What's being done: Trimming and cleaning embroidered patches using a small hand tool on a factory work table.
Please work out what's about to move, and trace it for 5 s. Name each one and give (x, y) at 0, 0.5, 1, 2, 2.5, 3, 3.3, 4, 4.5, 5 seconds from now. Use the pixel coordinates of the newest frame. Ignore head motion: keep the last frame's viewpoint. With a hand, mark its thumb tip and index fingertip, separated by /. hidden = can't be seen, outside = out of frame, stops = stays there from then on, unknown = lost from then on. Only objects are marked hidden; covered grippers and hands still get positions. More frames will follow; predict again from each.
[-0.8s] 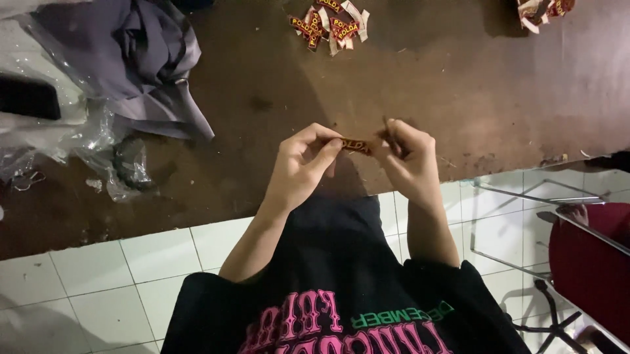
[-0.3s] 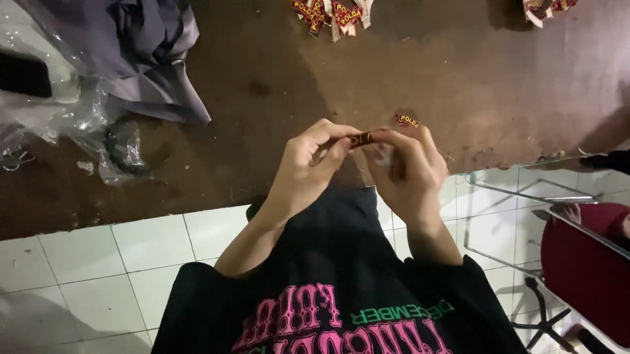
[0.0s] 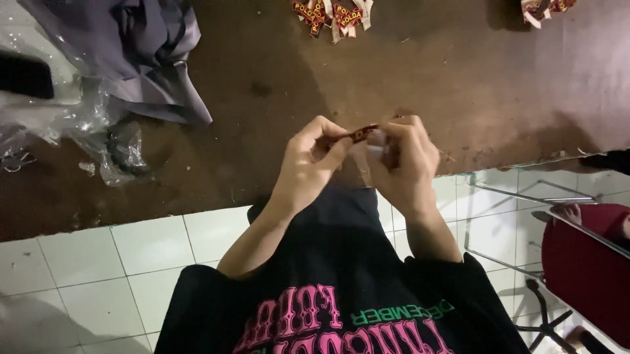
small metal thread snips: (385, 154) (373, 156) (377, 153) (372, 159) (369, 153) (366, 152) (370, 153) (373, 152) (368, 161) (366, 154)
left hand: (350, 142)/(352, 137) (341, 140)/(350, 134) (338, 139)/(348, 134) (338, 138)/(349, 136) (336, 140)/(347, 147) (337, 139)/(344, 138) (335, 142)/(342, 134) (332, 140)/(344, 134) (333, 141)/(346, 133) (345, 152)/(352, 142)
right hand: (378, 137)/(379, 132) (363, 158)/(375, 143) (367, 155)/(371, 147) (360, 159)/(372, 148) (353, 158)/(367, 143) (355, 152)/(360, 141) (359, 158)/(368, 141) (365, 153)/(368, 145) (356, 162)/(365, 150) (353, 158)/(363, 146)

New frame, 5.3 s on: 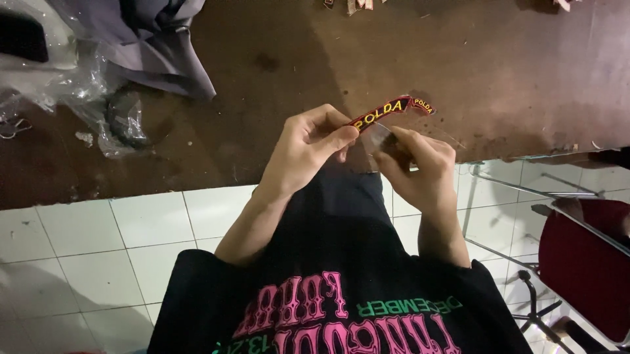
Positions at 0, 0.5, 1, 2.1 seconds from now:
small metal thread snips: (391, 144) (389, 147) (389, 146) (378, 146)
left hand: (358, 131)/(361, 134) (356, 132)/(361, 137) (357, 130)/(367, 122) (352, 133)/(357, 126)
right hand: (376, 152)/(388, 133) (374, 150)/(385, 140) (372, 143)/(385, 134) (364, 145)/(373, 136)

